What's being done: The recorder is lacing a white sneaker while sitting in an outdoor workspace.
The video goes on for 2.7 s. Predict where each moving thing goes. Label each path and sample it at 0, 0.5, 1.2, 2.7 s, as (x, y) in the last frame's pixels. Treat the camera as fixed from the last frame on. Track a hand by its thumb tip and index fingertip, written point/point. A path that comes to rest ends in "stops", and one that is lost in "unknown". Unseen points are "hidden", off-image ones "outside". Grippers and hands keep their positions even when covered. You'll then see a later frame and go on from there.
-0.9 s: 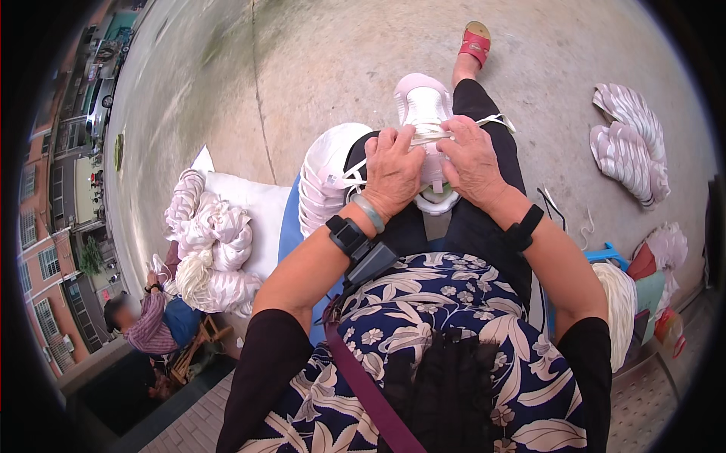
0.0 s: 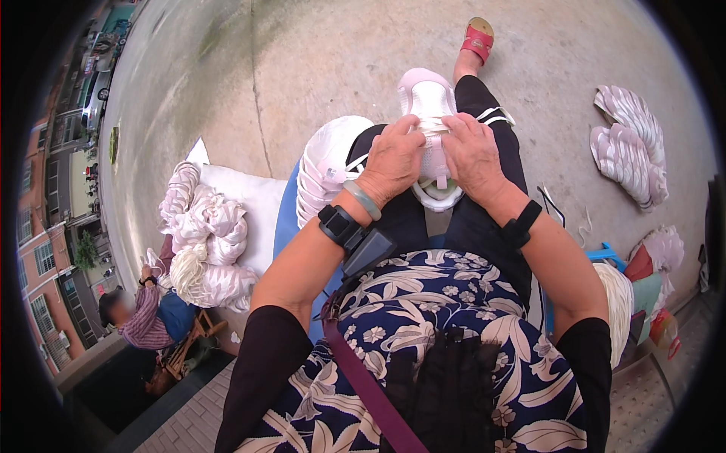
white shoelace: (432, 126) (434, 124) (433, 124) (449, 135)
left hand: (422, 151)/(423, 146) (426, 149)/(427, 144) (432, 149)/(432, 142) (405, 151)/(410, 135)
right hand: (451, 151)/(449, 142) (452, 148)/(447, 137) (447, 143)/(446, 137) (595, 195)/(595, 192)

